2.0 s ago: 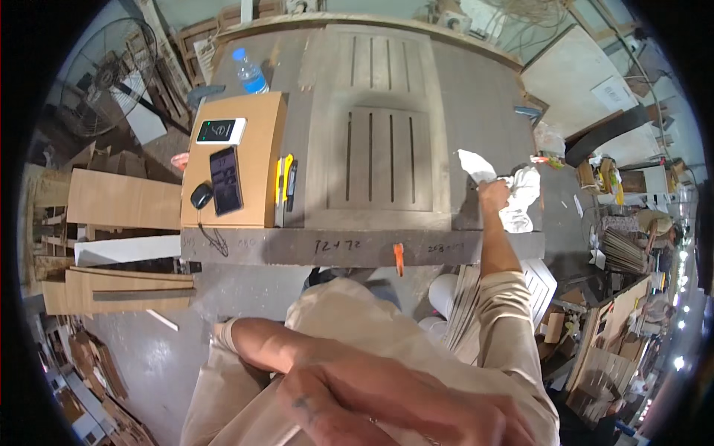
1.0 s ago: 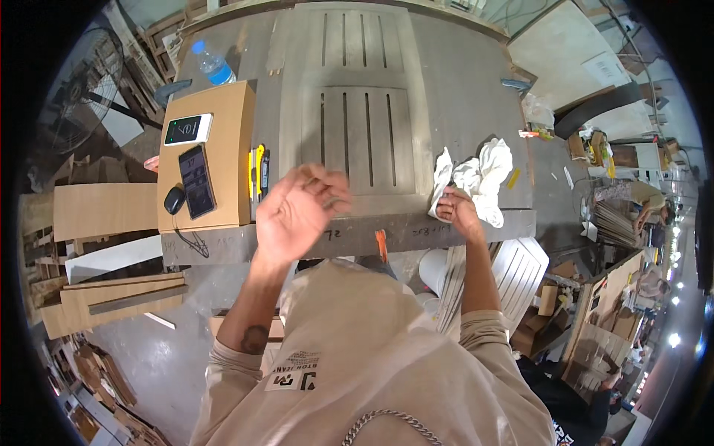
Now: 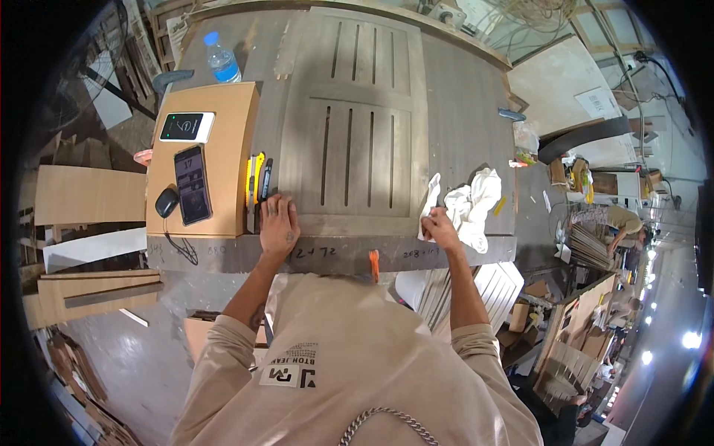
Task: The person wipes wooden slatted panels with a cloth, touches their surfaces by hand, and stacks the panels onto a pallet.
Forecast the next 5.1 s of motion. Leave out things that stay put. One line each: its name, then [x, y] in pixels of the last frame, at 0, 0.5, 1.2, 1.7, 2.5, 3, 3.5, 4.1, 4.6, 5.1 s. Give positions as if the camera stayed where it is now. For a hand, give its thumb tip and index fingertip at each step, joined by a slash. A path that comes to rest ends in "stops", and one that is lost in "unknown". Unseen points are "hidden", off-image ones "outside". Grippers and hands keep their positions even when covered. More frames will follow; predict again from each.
white cloth: [470, 209] [468, 209] [470, 208] [469, 206] [474, 202] [474, 202] [474, 202] [474, 202] [477, 205] [473, 193]
left hand: [293, 208]/[288, 198] [294, 209]/[288, 198] [293, 208]/[288, 198] [290, 208]/[286, 198] [275, 212]/[274, 200] [267, 213]/[269, 207] [274, 216]/[269, 207] [278, 216]/[270, 205] [298, 173]/[295, 160] [297, 108]/[294, 99]
right hand: [423, 219]/[429, 216] [414, 219]/[430, 215] [419, 218]/[431, 215] [423, 217]/[434, 217] [421, 216]/[434, 216] [414, 216]/[432, 215] [418, 218]/[429, 219] [415, 217]/[421, 217] [461, 174]/[472, 173] [511, 158]/[509, 158]

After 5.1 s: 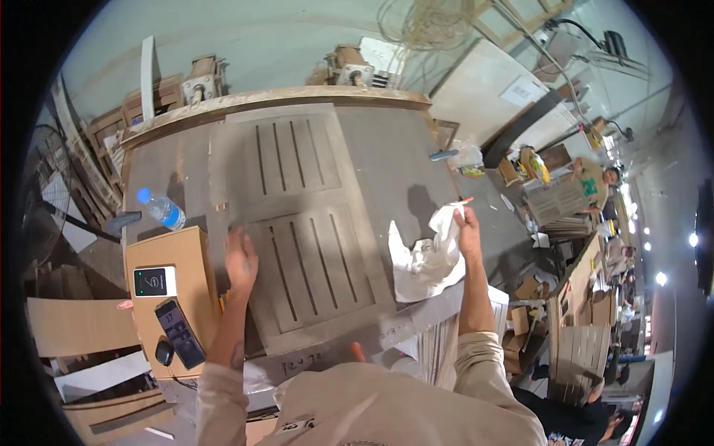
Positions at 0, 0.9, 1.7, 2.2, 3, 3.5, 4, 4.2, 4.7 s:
white cloth: [430, 259] [364, 140] [343, 129] [341, 127] [412, 233] stops
slatted wooden panel: [301, 214] [301, 214] [301, 214] [301, 214] [301, 214] [301, 214] [306, 212] [315, 216] [281, 251]
left hand: [247, 239]/[241, 229] [255, 214]/[239, 205] [254, 217]/[237, 208] [256, 215]/[240, 206] [259, 217]/[243, 207] [287, 304]/[261, 288] [250, 277]/[249, 270] [235, 320]/[237, 293] [266, 290]/[250, 300]
right hand: [456, 212]/[453, 212] [306, 127]/[304, 123] [284, 126]/[281, 124] [281, 125]/[277, 123] [389, 264]/[400, 248] [375, 290]/[390, 278] [378, 272]/[391, 264] [384, 284]/[393, 276] [321, 334]/[325, 320]

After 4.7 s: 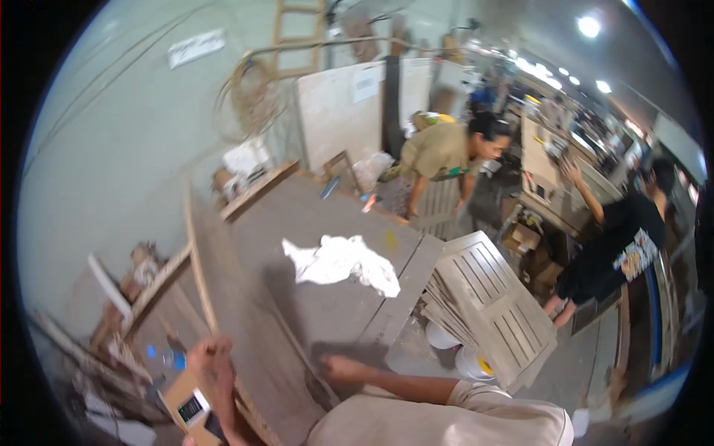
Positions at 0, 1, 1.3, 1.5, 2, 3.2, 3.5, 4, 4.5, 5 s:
slatted wooden panel: [251, 329] [312, 277] [333, 275] [461, 300] [507, 423] outside outside outside outside hidden
slatted wooden panel: [437, 209] [437, 209] [437, 209] [437, 209] [437, 209] [437, 209] [437, 209] [437, 209] [437, 209] [502, 310]
left hand: [224, 340]/[220, 351] [296, 333]/[303, 349] [281, 317]/[294, 327] [275, 308]/[299, 297] [444, 418]/[435, 404] outside/[429, 439] [358, 415]/[349, 411] [317, 419]/[310, 420] [356, 419]/[355, 421] [444, 347]/[440, 352]
right hand: [318, 370]/[321, 360] [316, 268]/[307, 249] [391, 270]/[369, 237] [557, 337]/[546, 283] outside outside outside outside [472, 422]/[471, 425] [527, 374]/[532, 377]

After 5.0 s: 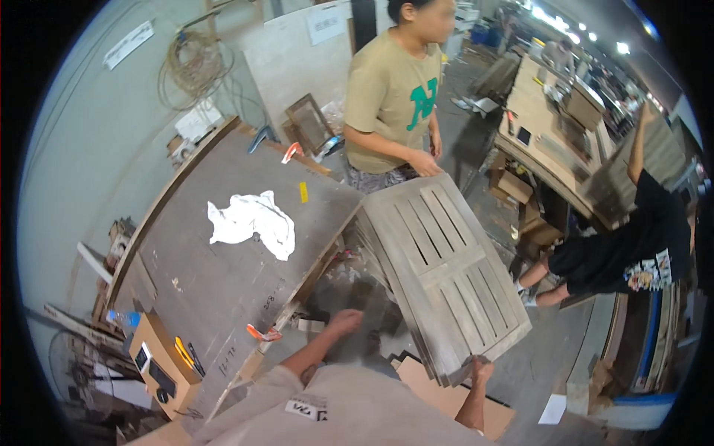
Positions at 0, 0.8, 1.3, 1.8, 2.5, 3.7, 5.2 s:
white cloth: [253, 222] [253, 222] [253, 222] [253, 222] [281, 203] [286, 192] [286, 192]
slatted wooden panel: [448, 271] [459, 302] [326, 267] [197, 258] [189, 269] stops
left hand: [359, 313]/[358, 317] [440, 321]/[437, 317] [291, 314]/[295, 309] [184, 308]/[193, 301] [209, 337]/[213, 341] [218, 341]/[207, 343] [161, 276]/[150, 284]
right hand: [470, 355]/[480, 357] [483, 396]/[482, 394] [472, 308]/[461, 299] [249, 284]/[253, 283] [317, 178]/[320, 177] [257, 278]/[257, 258] [199, 231]/[200, 216]

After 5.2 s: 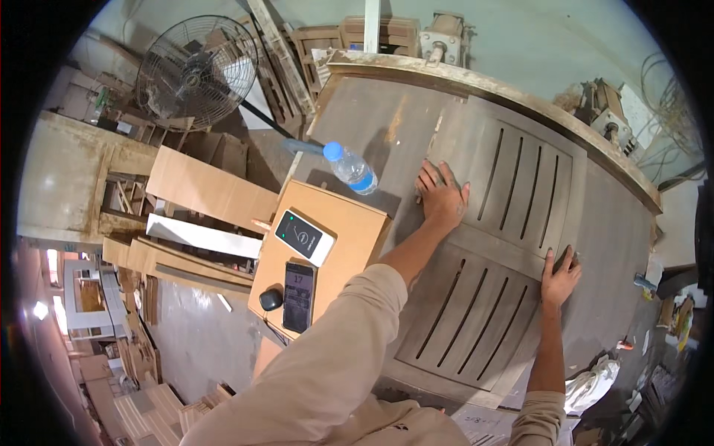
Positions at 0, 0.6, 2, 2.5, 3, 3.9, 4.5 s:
slatted wooden panel: [491, 251] [491, 251] [491, 251] [491, 251] [491, 251] [501, 273] [434, 370]
left hand: [466, 186]/[442, 164] [468, 185]/[443, 163] [460, 182]/[439, 159] [458, 180]/[437, 158] [469, 185]/[448, 161] [381, 317]/[373, 305] [320, 438]/[298, 431]
right hand: [554, 255]/[574, 248] [559, 252]/[579, 244] [558, 254]/[577, 245] [558, 254]/[576, 245] [563, 267]/[574, 258] [513, 390]/[533, 381] [422, 413]/[434, 407]

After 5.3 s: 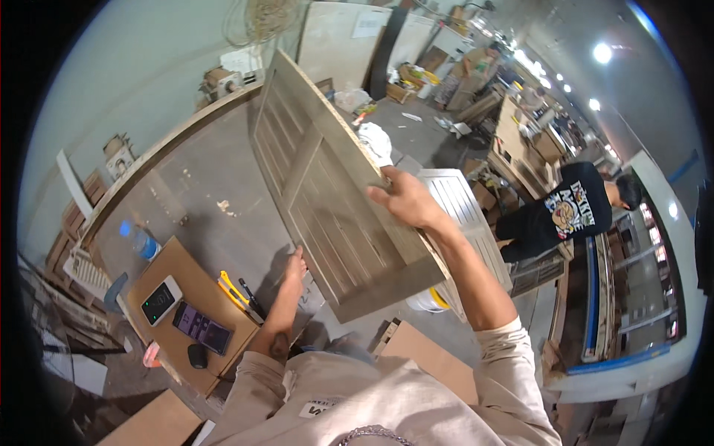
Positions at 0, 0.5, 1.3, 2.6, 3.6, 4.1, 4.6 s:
slatted wooden panel: [329, 195] [440, 198] [423, 438] [428, 424] [428, 424] hidden hidden
slatted wooden panel: [511, 131] [511, 131] [511, 131] [511, 131] [452, 243] [474, 245] [474, 233]
left hand: [296, 248]/[300, 258] [321, 216]/[327, 224] [420, 398]/[403, 391] [310, 360]/[304, 363] [414, 260]/[408, 266] [447, 249]/[450, 254] [473, 253]/[470, 253]
right hand: [368, 191]/[379, 180] [494, 332]/[497, 311] outside [350, 420]/[345, 421] [477, 306]/[478, 319] [500, 311]/[501, 319] [518, 305]/[510, 311]

